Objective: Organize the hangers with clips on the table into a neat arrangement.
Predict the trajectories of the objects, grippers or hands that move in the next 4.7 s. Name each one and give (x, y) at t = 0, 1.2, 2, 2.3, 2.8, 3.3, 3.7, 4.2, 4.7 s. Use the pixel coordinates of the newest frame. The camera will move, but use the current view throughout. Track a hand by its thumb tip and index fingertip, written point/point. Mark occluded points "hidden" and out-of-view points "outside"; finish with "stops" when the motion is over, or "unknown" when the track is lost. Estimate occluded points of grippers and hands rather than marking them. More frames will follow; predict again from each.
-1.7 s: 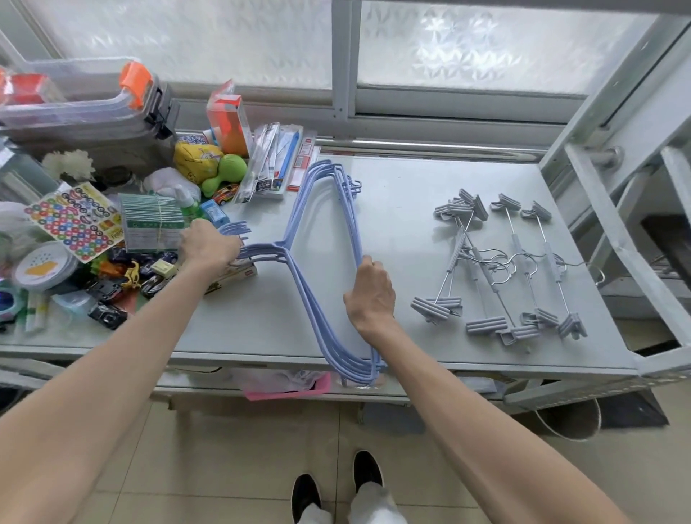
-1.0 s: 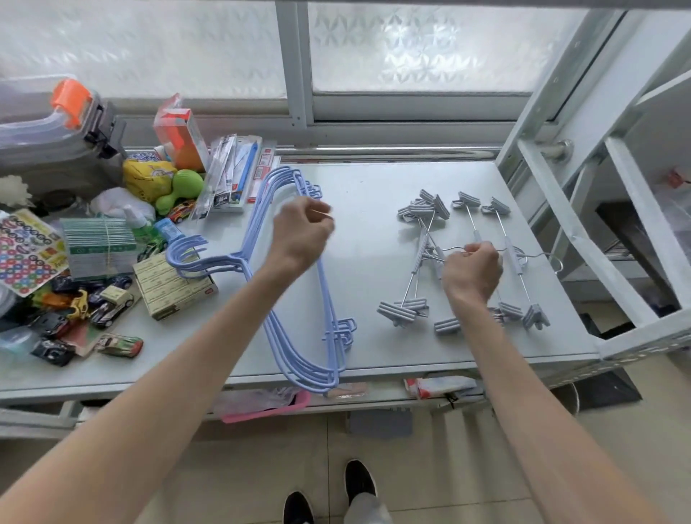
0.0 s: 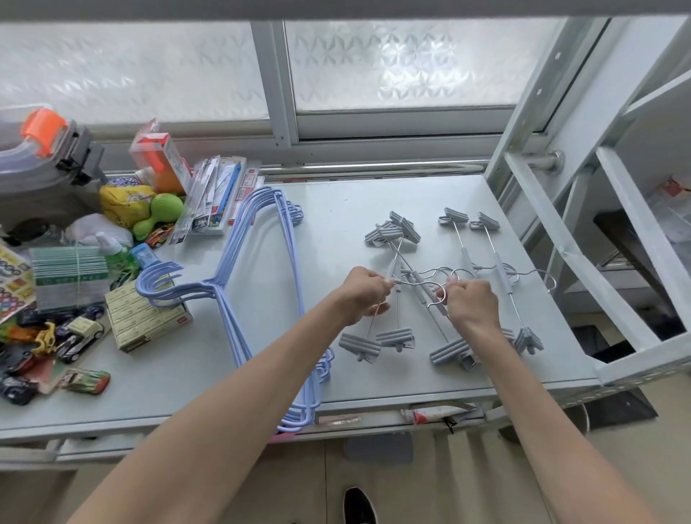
gray metal clip hanger: (384, 283) (344, 268) (332, 278) (327, 281) (331, 283) (343, 281) (328, 281) (341, 285) (364, 289)
gray metal clip hanger: (431, 294) (380, 265) (349, 278) (348, 279) (349, 283) (359, 290) (346, 294) (358, 300) (385, 300)
gray metal clip hanger: (398, 280) (398, 280) (398, 280) (385, 278) (425, 230) (377, 264) (364, 271) (373, 277) (405, 272)
gray metal clip hanger: (420, 290) (420, 290) (420, 290) (420, 290) (420, 290) (420, 290) (407, 286) (397, 294) (431, 274)
left hand: (392, 283)/(391, 288) (355, 270)/(365, 271) (349, 256)/(357, 258) (345, 252)/(348, 258) (359, 270)/(363, 270) (371, 265)/(379, 265) (370, 271)/(367, 265) (381, 281)/(375, 277) (376, 277)/(358, 262)
right hand: (450, 281)/(437, 300) (381, 278)/(386, 284) (421, 286)/(431, 301) (436, 285)/(429, 295) (476, 260)/(471, 253) (437, 272)/(427, 278) (439, 272)/(445, 274) (442, 283)/(442, 291) (469, 269)/(465, 268)

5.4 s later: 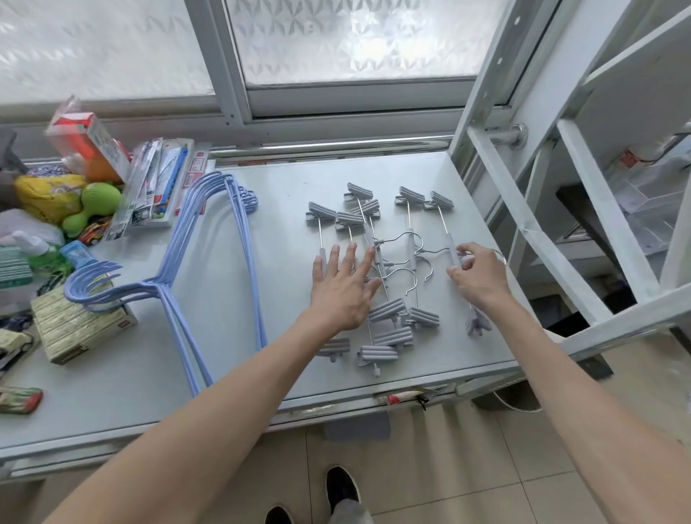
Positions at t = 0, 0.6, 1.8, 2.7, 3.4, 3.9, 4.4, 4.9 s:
gray metal clip hanger: (325, 268) (332, 264) (324, 269) (307, 276) (294, 278) stops
gray metal clip hanger: (360, 281) (364, 279) (353, 273) (333, 266) (328, 261) (312, 260) stops
gray metal clip hanger: (375, 248) (378, 250) (383, 241) (362, 258) (361, 258) (347, 259) stops
gray metal clip hanger: (383, 267) (383, 267) (383, 267) (383, 267) (396, 252) (401, 241) (386, 254) (389, 256)
left hand: (376, 276)/(371, 242) (395, 275)/(374, 239) (357, 246)/(351, 243) (331, 246)/(322, 249) (377, 267)/(370, 247) (359, 256)/(365, 256) (392, 262)/(391, 245) (396, 264)/(391, 240)
right hand: (452, 270)/(456, 252) (397, 280)/(436, 253) (394, 267)/(394, 272) (371, 287)/(371, 290) (408, 285)/(409, 287) (408, 268)/(408, 274) (434, 245)/(437, 257) (421, 293)/(427, 287)

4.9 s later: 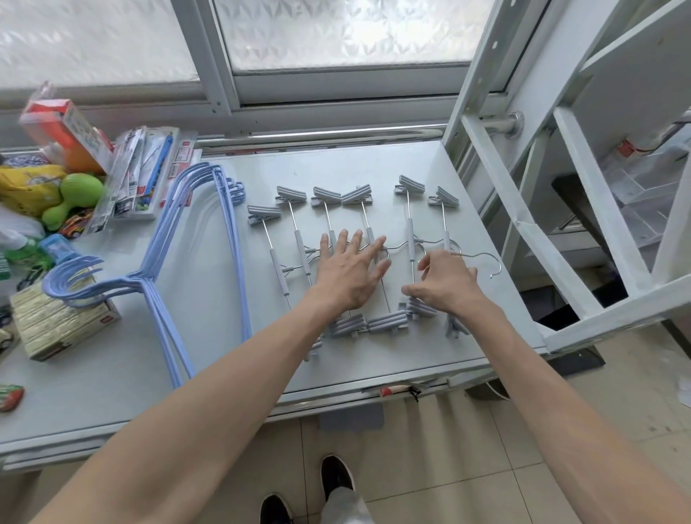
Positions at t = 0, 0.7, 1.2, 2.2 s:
gray metal clip hanger: (280, 272) (283, 273) (297, 260) (323, 256)
gray metal clip hanger: (302, 253) (303, 253) (317, 244) (340, 239)
gray metal clip hanger: (335, 253) (336, 252) (336, 249) (358, 246)
gray metal clip hanger: (449, 254) (442, 247) (437, 247) (454, 238)
left hand: (386, 257)/(381, 232) (351, 262)/(288, 229) (348, 259)/(307, 226) (337, 246)/(309, 205)
right hand: (411, 287)/(418, 281) (443, 260)/(449, 248) (435, 250)/(442, 242) (460, 224)/(459, 209)

